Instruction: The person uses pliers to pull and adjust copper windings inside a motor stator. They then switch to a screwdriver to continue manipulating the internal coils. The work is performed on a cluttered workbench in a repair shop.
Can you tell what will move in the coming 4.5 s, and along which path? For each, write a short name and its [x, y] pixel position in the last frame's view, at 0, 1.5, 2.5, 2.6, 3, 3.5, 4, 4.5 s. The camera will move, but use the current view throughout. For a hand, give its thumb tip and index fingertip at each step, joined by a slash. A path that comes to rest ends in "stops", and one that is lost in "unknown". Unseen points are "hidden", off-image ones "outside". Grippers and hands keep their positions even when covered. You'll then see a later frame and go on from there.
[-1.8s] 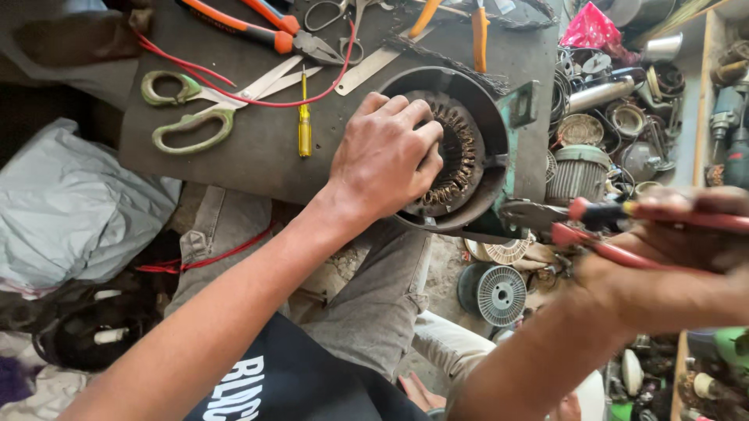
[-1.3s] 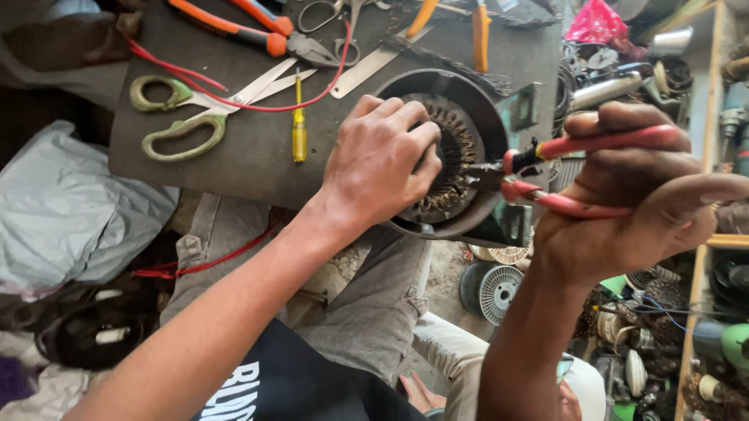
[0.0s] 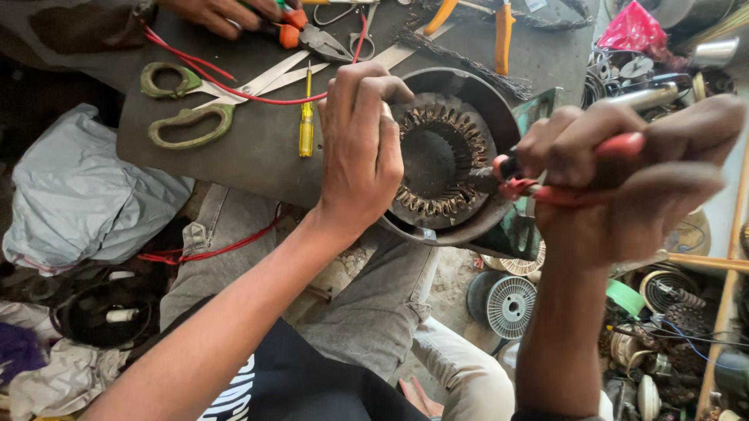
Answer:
red-handled cutting pliers: [524, 179] [539, 198] [568, 195] [569, 197] [563, 199] [562, 199] [578, 203] [565, 204]
left hand: [388, 116]/[401, 102] [439, 156]/[440, 144] [438, 155]/[446, 128] [440, 156]/[446, 129] [441, 167]/[437, 154] [437, 175]/[430, 179] [440, 172]/[430, 179] [442, 171]/[434, 176]
right hand: [703, 210]/[578, 186] [739, 251]/[666, 133] outside/[687, 200] outside/[691, 208] outside/[689, 205] outside/[688, 205] outside/[701, 185] outside/[720, 150]

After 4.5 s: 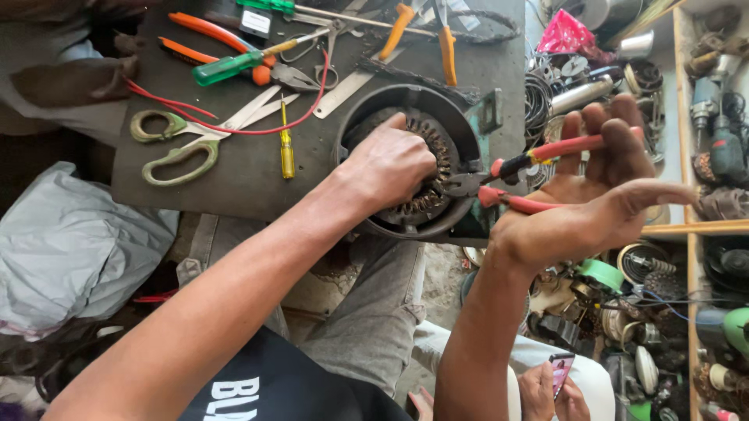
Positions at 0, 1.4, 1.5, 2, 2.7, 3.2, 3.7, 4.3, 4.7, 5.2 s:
red-handled cutting pliers: [513, 184] [502, 180] [487, 168] [430, 144] [520, 139] [503, 184] [494, 182] [515, 168] [524, 169] [493, 177]
left hand: [411, 176]/[404, 181] [401, 149]/[402, 147] [408, 159]/[400, 152] [390, 128]/[404, 93] [397, 141]/[409, 122] [400, 154]/[402, 150] [398, 157]/[401, 148] [400, 158]/[403, 153] [416, 171]/[406, 181] [416, 170]/[406, 181]
right hand: [701, 200]/[618, 123] [693, 204]/[619, 135] [675, 169]/[596, 108] [493, 83]/[481, 58] [621, 96]/[579, 102] [622, 163]/[604, 141] [618, 184]/[540, 147] [688, 155]/[615, 141] [694, 156]/[617, 146] [632, 192]/[543, 150]

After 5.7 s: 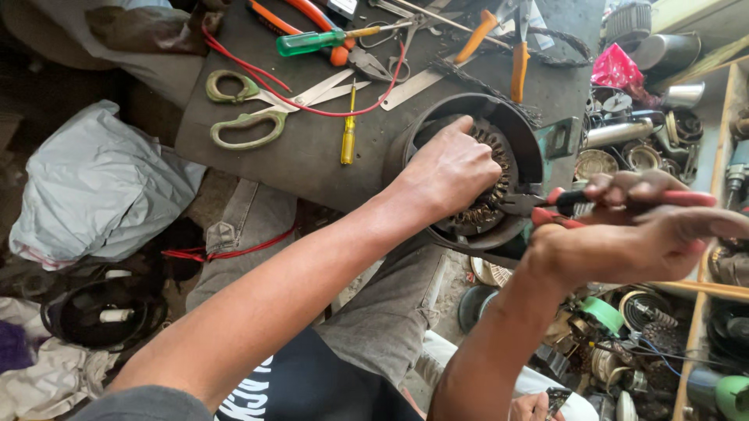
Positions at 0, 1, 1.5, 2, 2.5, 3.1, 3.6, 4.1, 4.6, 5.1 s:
red-handled cutting pliers: [562, 209] [560, 209] [557, 207] [553, 205] [570, 201] [556, 199] [575, 205] [580, 200] [572, 199] [585, 211]
left hand: [477, 176]/[466, 188] [470, 187]/[467, 192] [473, 185]/[469, 193] [476, 183]/[470, 193] [480, 180]/[472, 188] [478, 182]/[470, 192] [478, 181]/[470, 190] [460, 188]/[463, 188] stops
right hand: [745, 227]/[660, 199] [705, 243]/[638, 167] [686, 250]/[639, 170] [674, 212]/[624, 203] [747, 222]/[673, 184] [693, 223]/[628, 169] outside/[693, 204] outside/[685, 180] outside/[676, 157] outside/[699, 167]

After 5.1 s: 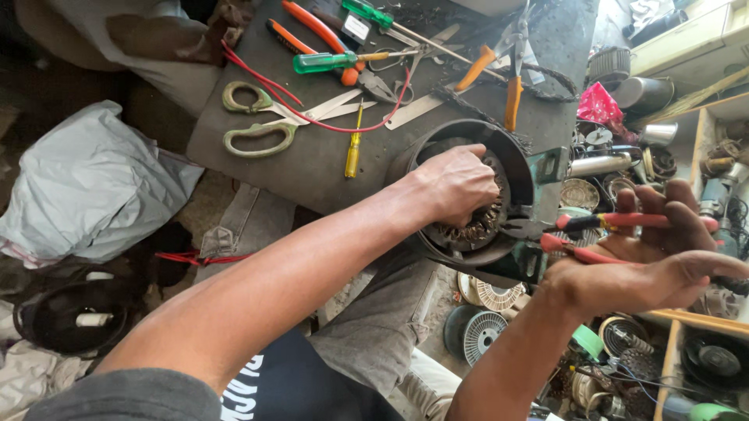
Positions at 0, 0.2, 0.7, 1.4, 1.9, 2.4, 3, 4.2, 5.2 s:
red-handled cutting pliers: [571, 234] [562, 229] [550, 228] [556, 229] [578, 244] [541, 209] [512, 203] [589, 280] [568, 252]
left hand: [456, 209]/[460, 205] [453, 211]/[457, 206] [456, 207]/[459, 207] [452, 213]/[451, 203] [448, 212]/[455, 203] [453, 208]/[456, 206] [457, 207]/[460, 206] [468, 230]/[482, 221] [484, 236]/[489, 224]
right hand: [725, 282]/[671, 200] [723, 274]/[678, 192] [691, 232]/[641, 221] [708, 233]/[643, 225] [735, 287]/[694, 242] [678, 222]/[640, 152] [607, 170]/[571, 179] outside/[707, 259] [681, 314]/[658, 246]

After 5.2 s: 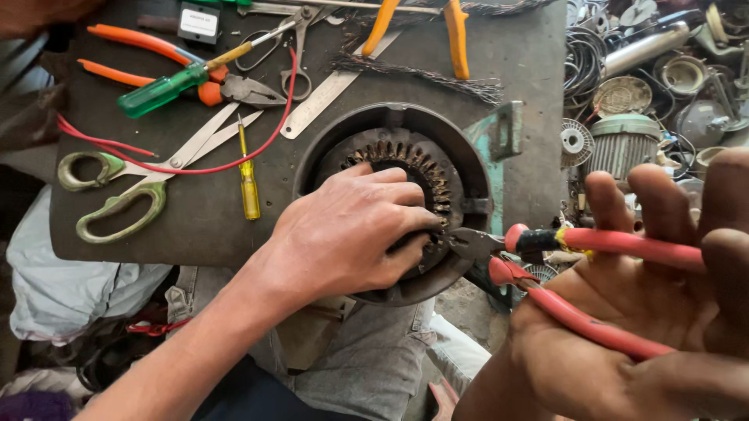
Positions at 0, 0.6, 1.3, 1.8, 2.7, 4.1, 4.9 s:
red-handled cutting pliers: [536, 258] [523, 244] [485, 250] [504, 236] [507, 228] [557, 201] [515, 223]
motor stator with copper windings in round housing: [396, 201] [393, 200] [396, 198] [398, 194] [390, 201] [394, 211] [391, 217]
left hand: [421, 250]/[432, 227] [410, 222]/[400, 212] [412, 216]/[402, 211] [413, 212]/[401, 210] [417, 194]/[407, 187] [398, 181]/[395, 164] [399, 181]/[395, 170]
right hand: [728, 358]/[681, 225] [700, 326]/[694, 195] [539, 265]/[607, 198] [561, 268]/[730, 151] [564, 218]/[709, 145] [593, 192]/[681, 165] [561, 230]/[640, 155]

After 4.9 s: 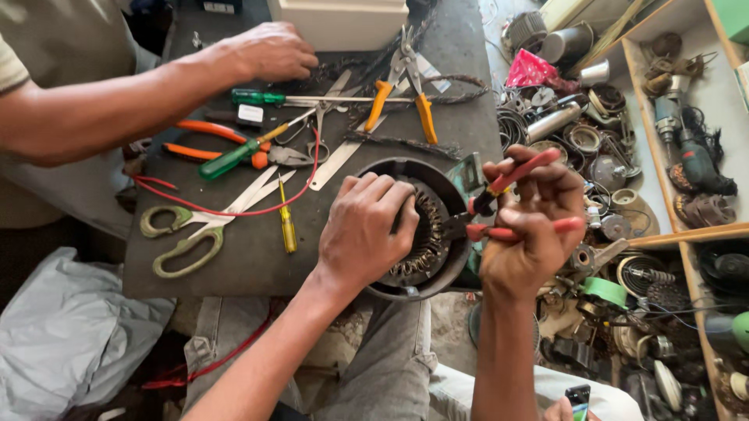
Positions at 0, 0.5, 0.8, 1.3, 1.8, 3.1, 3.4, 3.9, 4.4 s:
red-handled cutting pliers: [486, 218] [452, 233] [495, 226] [482, 226] [466, 231] [465, 231] [453, 231] [522, 184] [491, 226]
left hand: [411, 203]/[407, 197] [386, 191]/[388, 185] [391, 190]/[392, 185] [389, 191]/[390, 186] [390, 193]/[391, 187] [391, 194]/[392, 188] [397, 198]/[394, 192] [390, 188]/[388, 181] [395, 196]/[391, 189]
right hand: [511, 216]/[539, 172] [493, 225]/[506, 203] [542, 232]/[554, 188] [517, 234]/[524, 192] [482, 249]/[494, 206] [495, 235]/[512, 189] [459, 224]/[476, 219] [580, 163]/[569, 164] [526, 225]/[543, 179]

